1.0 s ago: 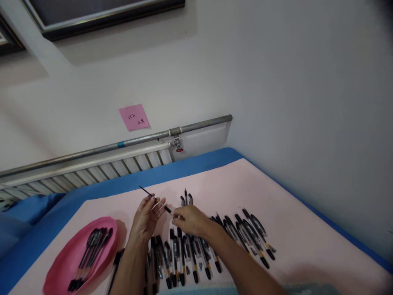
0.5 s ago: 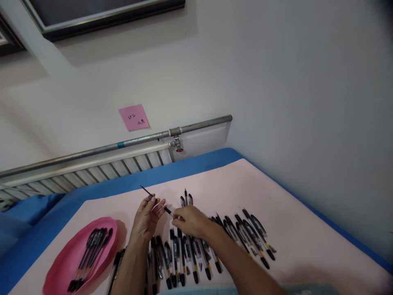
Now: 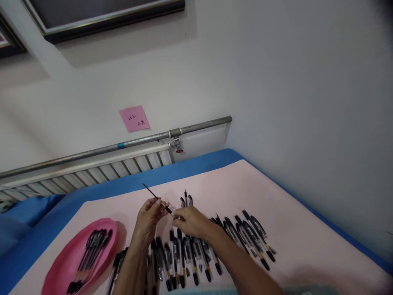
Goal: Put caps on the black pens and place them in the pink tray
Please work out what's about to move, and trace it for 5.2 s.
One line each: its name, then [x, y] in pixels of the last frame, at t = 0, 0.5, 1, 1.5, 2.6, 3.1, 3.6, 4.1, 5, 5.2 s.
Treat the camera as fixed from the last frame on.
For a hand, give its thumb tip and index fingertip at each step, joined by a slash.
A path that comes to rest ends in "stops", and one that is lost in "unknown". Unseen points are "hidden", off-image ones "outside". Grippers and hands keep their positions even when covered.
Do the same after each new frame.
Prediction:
black gel pen: [173, 215] [174, 209] [190, 193] [177, 207] [175, 212] [171, 212] [170, 211] [170, 212] stops
thin black ink refill: [154, 195] [162, 191] hidden hidden hidden hidden hidden hidden hidden hidden
left hand: [161, 199]/[159, 199] [164, 200]/[165, 198] [185, 212]/[184, 214] [164, 201]/[165, 199] [165, 199]/[165, 196] [163, 196]/[166, 196] [163, 195]/[167, 197] [165, 197]/[168, 199] stops
right hand: [175, 221]/[176, 224] [177, 214]/[176, 216] [187, 195]/[190, 202] [178, 211]/[180, 216] [173, 217]/[175, 222] [169, 219]/[173, 225] stops

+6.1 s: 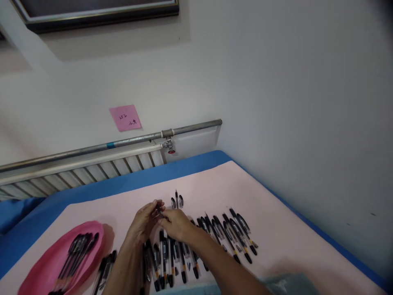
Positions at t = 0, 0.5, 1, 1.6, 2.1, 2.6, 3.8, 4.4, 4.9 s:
black gel pen: [161, 214] [180, 192] [180, 192] [156, 221] [135, 213] hidden hidden hidden hidden
clear and black pen cap: [173, 202] [173, 202] [160, 203] [143, 204] [131, 199] hidden hidden hidden hidden
black gel pen: [177, 202] [177, 202] [177, 202] [177, 202] [177, 202] [177, 202] [177, 197] [191, 194] [190, 194]
left hand: [159, 201]/[159, 203] [168, 196]/[168, 199] unknown
right hand: [161, 219]/[160, 223] [178, 196]/[180, 204] [177, 196]/[181, 203] [157, 228]/[159, 230] [155, 215]/[157, 210] [162, 213]/[163, 212] [185, 192]/[183, 195] [189, 189]/[188, 193] [188, 189]/[186, 192]

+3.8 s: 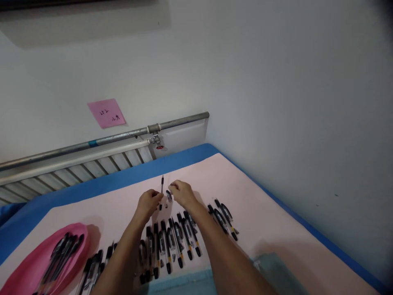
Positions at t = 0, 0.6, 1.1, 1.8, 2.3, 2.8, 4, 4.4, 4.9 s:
black gel pen: [161, 192] [176, 188] [174, 188] [156, 204] [148, 212] [148, 210] [148, 211] [149, 210] [152, 205]
thin black ink refill: hidden hidden hidden [152, 188] [140, 196] [125, 194] [131, 195] [131, 193] [135, 184]
left hand: [163, 195]/[161, 198] [156, 199]/[155, 202] [158, 202]/[158, 202] [145, 190]/[150, 188] [134, 188]/[134, 187] [112, 188]/[111, 188] [118, 185]/[117, 186] [122, 185]/[121, 186] [142, 186]/[141, 188]
right hand: [170, 186]/[168, 189] [175, 183]/[174, 187] [174, 183]/[172, 186] [157, 201]/[153, 207] [153, 212]/[147, 218] [154, 212]/[151, 217] [154, 214]/[150, 217] [153, 212]/[151, 215] [156, 206]/[153, 210]

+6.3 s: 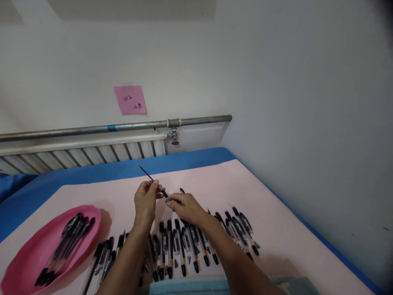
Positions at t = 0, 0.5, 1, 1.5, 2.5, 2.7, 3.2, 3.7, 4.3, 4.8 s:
black gel pen: [170, 201] [183, 188] [191, 184] [187, 186] [171, 195] stops
thin black ink refill: [150, 178] [176, 162] hidden hidden hidden hidden hidden hidden hidden hidden
small metal pen tip: hidden [181, 204] [181, 203] [169, 195] [164, 182] stops
left hand: [158, 179]/[157, 183] [163, 180]/[166, 179] [179, 201]/[181, 203] [171, 192]/[171, 194] [164, 181]/[163, 180] [166, 181]/[165, 180] [164, 180]/[162, 182] [163, 178]/[166, 180] [166, 181]/[165, 185] [165, 180]/[168, 183]
right hand: [169, 202]/[166, 206] [180, 186]/[177, 186] [188, 183]/[186, 182] [184, 187]/[181, 188] [171, 198]/[170, 203] [171, 198]/[170, 202] [169, 198]/[169, 205] stops

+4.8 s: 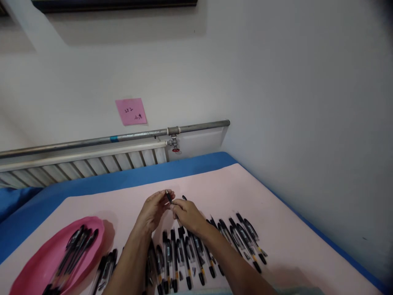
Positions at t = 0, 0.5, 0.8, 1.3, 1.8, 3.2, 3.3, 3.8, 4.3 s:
black gel pen: [172, 205] [171, 205] [182, 198] [187, 205] [184, 212] [181, 197] [179, 196] [175, 200] [172, 200]
clear and black pen cap: [184, 197] [184, 197] [181, 201] [176, 206] [172, 205] [169, 194] [162, 189] [158, 188] [163, 192]
small metal pen tip: [166, 192] [165, 192] [174, 187] hidden hidden hidden hidden hidden hidden
left hand: [167, 188]/[169, 191] [167, 188]/[169, 192] [168, 190]/[170, 191] [177, 207]/[174, 209] [176, 207]/[172, 211] [167, 194]/[168, 190] [162, 191]/[163, 188] [161, 189]/[161, 186] [167, 189]/[168, 190]
right hand: [172, 206]/[172, 215] [172, 206]/[173, 216] [181, 199]/[180, 203] [191, 204]/[190, 207] [183, 213]/[182, 214] [176, 198]/[172, 197] [176, 198]/[172, 197] [175, 202]/[170, 200] [174, 204]/[174, 202]

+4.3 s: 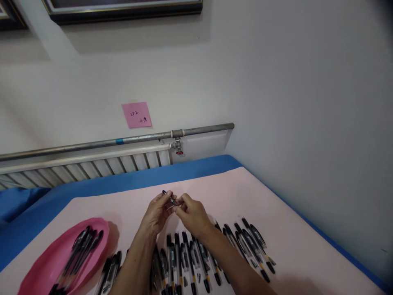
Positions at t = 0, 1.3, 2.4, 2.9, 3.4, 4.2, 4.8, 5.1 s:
black gel pen: [176, 203] [70, 258] hidden hidden hidden hidden hidden hidden
clear and black pen cap: [168, 195] [78, 234] hidden hidden hidden hidden hidden hidden
black gel pen: hidden [96, 292] [96, 292] [95, 290] outside outside [120, 294] [121, 292]
thin black ink refill: hidden hidden hidden hidden outside [79, 264] [88, 255] [87, 253]
left hand: [171, 192]/[172, 193] [80, 224]/[83, 219] outside outside outside [83, 272]/[81, 278] [94, 258]/[91, 257] [93, 260]/[92, 258]
right hand: [178, 207]/[177, 205] [167, 218]/[168, 221] outside outside outside outside outside outside

